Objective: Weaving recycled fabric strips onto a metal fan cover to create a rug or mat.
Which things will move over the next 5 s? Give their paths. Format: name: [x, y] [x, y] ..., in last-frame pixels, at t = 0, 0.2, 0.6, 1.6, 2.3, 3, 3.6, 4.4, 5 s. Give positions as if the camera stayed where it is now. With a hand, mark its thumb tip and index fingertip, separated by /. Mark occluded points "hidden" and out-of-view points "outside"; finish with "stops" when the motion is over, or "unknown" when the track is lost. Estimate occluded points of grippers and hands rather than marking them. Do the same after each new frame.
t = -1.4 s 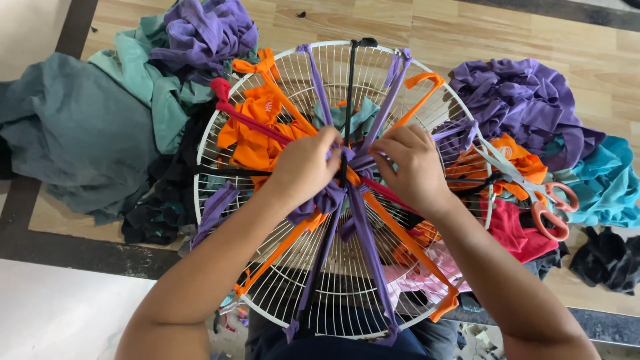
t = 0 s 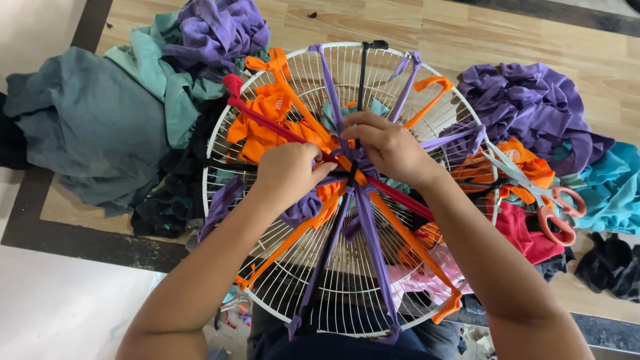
bunched purple fabric strip: [303, 207] [305, 207] [311, 202] [316, 208] [321, 196] [311, 199] [309, 204] [312, 219] [300, 207]
left hand: [333, 166]/[313, 161] [329, 171]/[322, 165] [326, 205]/[317, 199] [353, 168]/[355, 150] [357, 153]/[354, 151] [337, 163]/[330, 155] [330, 166]/[327, 159] [336, 203]/[331, 193] [297, 227]/[305, 202]
right hand: [366, 146]/[347, 137] [364, 147]/[338, 138] [364, 147]/[346, 139] [380, 167]/[381, 160] [376, 163]/[373, 151] [358, 154]/[361, 149] [356, 153]/[354, 146] [369, 144]/[366, 142] [379, 173]/[374, 162]

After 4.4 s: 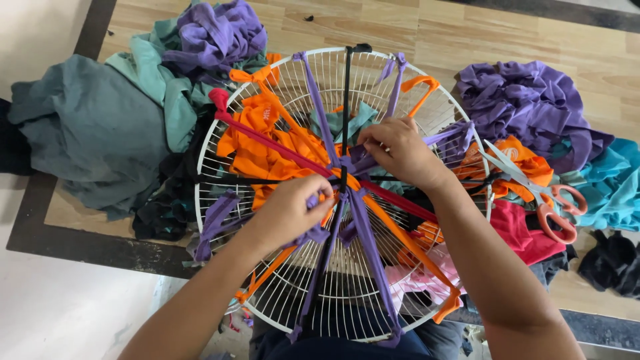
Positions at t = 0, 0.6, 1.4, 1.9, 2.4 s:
bunched purple fabric strip: [310, 222] [298, 209] [277, 210] [267, 220] [313, 220]
left hand: [334, 205]/[328, 195] [295, 230]/[303, 204] [271, 195]/[285, 183] [281, 199]/[296, 189] [299, 209]/[285, 182]
right hand: [367, 144]/[364, 141] [377, 173]/[371, 163] [302, 225]/[304, 197] [285, 236]/[291, 195] [337, 240]/[339, 223]

